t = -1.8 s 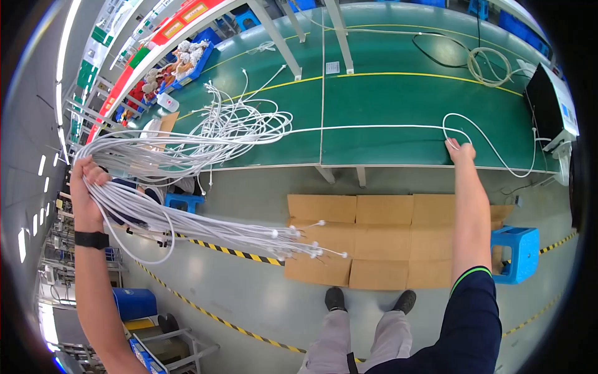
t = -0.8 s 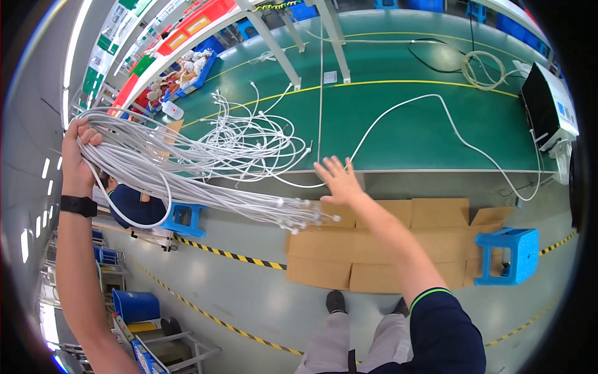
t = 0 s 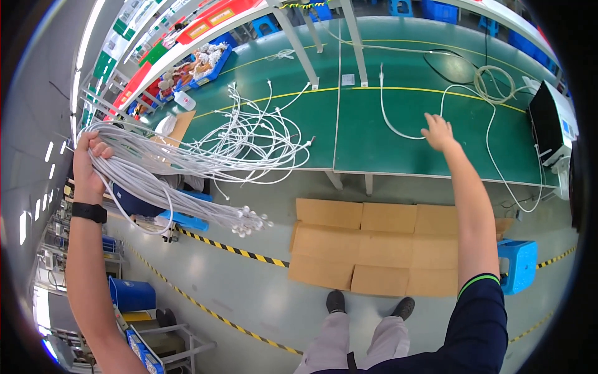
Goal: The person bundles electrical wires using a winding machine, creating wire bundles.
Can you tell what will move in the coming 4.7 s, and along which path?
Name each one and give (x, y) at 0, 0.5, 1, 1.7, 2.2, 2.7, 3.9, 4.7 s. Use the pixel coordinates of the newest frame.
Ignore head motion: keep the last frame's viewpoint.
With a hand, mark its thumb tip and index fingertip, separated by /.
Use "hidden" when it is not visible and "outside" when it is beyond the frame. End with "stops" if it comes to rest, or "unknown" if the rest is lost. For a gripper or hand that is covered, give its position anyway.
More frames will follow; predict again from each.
bundle of white cables: (126, 150) (114, 172) (82, 164) (97, 98) (94, 72) (117, 78) (125, 87) (105, 98)
left hand: (94, 129)/(88, 142) (95, 180)/(94, 187) (82, 186)/(83, 188) (90, 125)/(93, 126) (133, 145)/(145, 141) (155, 173)/(164, 175) (145, 195)/(151, 198) (163, 221)/(167, 220)
right hand: (425, 130)/(428, 114) (275, 222)/(277, 212) (215, 209)/(234, 184) (110, 81)/(112, 75) (96, 33)/(100, 27) unknown

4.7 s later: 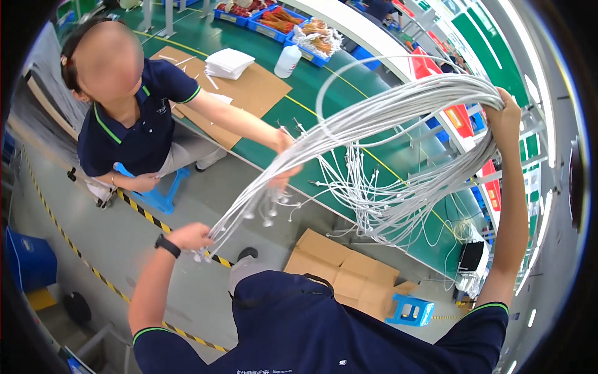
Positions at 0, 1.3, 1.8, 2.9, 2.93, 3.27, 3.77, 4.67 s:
bundle of white cables: (462, 91) (339, 260) (339, 259) (440, 69) (438, 64) (421, 28) (418, 4) (386, 26)
left hand: (211, 244)/(209, 239) (288, 264)/(290, 243) (260, 252)/(271, 264) (132, 210)/(134, 223) (135, 210)/(137, 222) (136, 184)/(140, 190) (151, 134)/(159, 139) (231, 242)/(230, 241)
right hand: (481, 98)/(485, 91) (338, 292)/(336, 271) (334, 296)/(319, 278) (469, 103)/(463, 93) (472, 95)/(464, 85) (462, 47)/(461, 44) (448, 21)/(442, 14) (413, 36)/(406, 27)

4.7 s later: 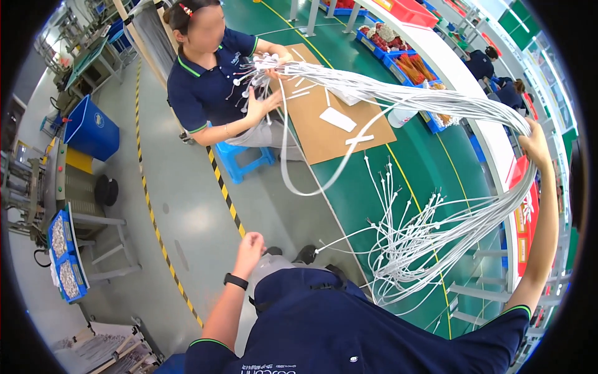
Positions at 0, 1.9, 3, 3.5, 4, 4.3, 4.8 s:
bundle of white cables: (500, 114) (377, 217) stops
left hand: (260, 237)/(260, 236) (218, 318)/(216, 320) (118, 190)/(120, 190) (115, 43)/(116, 43) (141, 16)/outside (139, 22)/(156, 1) (149, 4)/outside
right hand: (523, 137)/(519, 124) (287, 255)/(285, 248) (204, 37)/(211, 36) (191, 32)/(193, 35) (175, 22)/(187, 12) (177, 13)/(189, 2) (180, 14)/(185, 9)

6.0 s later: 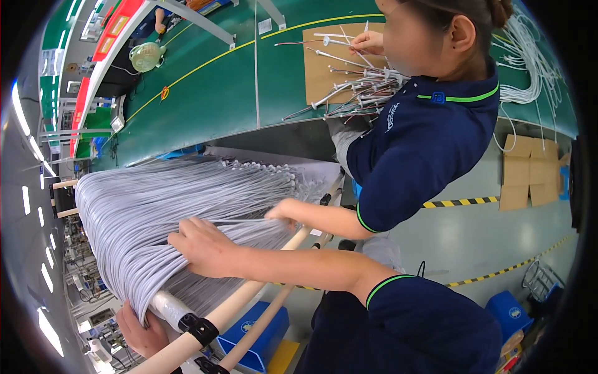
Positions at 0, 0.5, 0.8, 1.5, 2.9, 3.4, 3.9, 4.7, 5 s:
bundle of white cables with tags: (154, 266) (159, 265) (150, 270) hidden (72, 295) (120, 370) hidden hidden hidden
left hand: (141, 314)/(126, 302) (144, 316)/(128, 304) (147, 311)/(110, 295) (83, 339)/(62, 311) (195, 325)/(189, 325) (188, 362)/(191, 365) (328, 346)/(323, 342) (538, 263)/(539, 261) (558, 229)/(560, 224)
right hand: (194, 262)/(178, 237) (270, 217)/(252, 197) (253, 208)/(249, 196) unknown

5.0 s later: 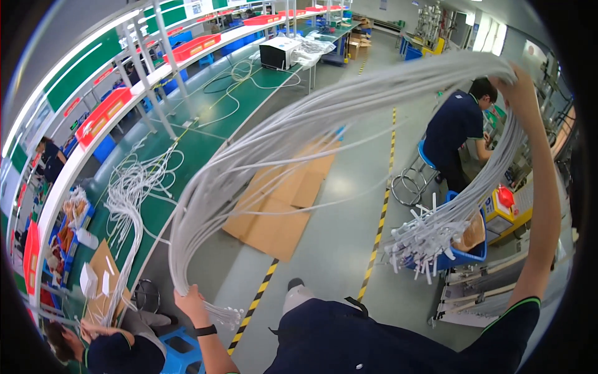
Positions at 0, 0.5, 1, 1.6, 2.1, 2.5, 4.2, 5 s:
bundle of white cables with tags: (374, 92) (337, 81) (295, 63) (241, 90) (241, 99) (226, 99) (260, 66) (273, 58)
left hand: (192, 285)/(186, 283) (258, 190)/(251, 189) (218, 83)/(221, 72) (204, 164)/(198, 162) (215, 154)/(206, 151) (260, 118)/(246, 119) (248, 90)/(244, 95) (289, 93)/(287, 96)
right hand: (491, 74)/(495, 74) (431, 95)/(430, 91) (361, 50)/(360, 47) (296, 55)/(293, 53) (241, 47)/(240, 47) (219, 115)/(217, 115) (380, 97)/(380, 99) (334, 69)/(332, 70)

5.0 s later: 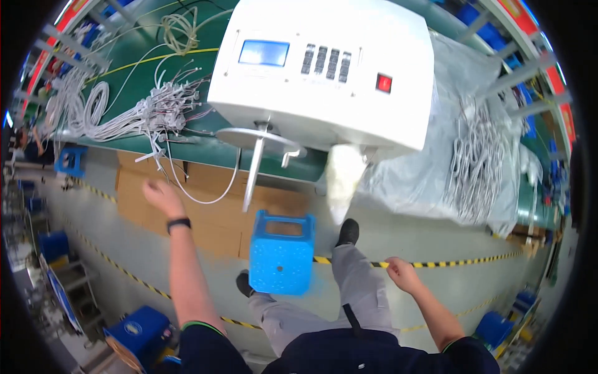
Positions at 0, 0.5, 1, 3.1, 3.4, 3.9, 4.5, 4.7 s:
single white cable: (149, 51) (149, 51) (149, 51) (149, 51) (149, 51) (149, 51) (198, 179) (183, 195)
bundle of white cables with tags: (98, 112) (98, 112) (98, 112) (62, 158) (66, 151) (74, 140) (82, 135) (86, 125)
left hand: (157, 182)/(150, 179) (267, 180)/(253, 177) (280, 167)/(276, 162) (123, 146)/(122, 143) (120, 148)/(116, 149) (159, 151)/(155, 145) (155, 109)/(158, 106) (158, 96)/(160, 94)
right hand: (388, 270)/(388, 262) (426, 217)/(430, 202) (422, 204)/(424, 198) (146, 143)/(138, 131) (140, 130)/(144, 126) (154, 136)/(157, 133) (208, 192)/(210, 184) (181, 211)/(183, 208)

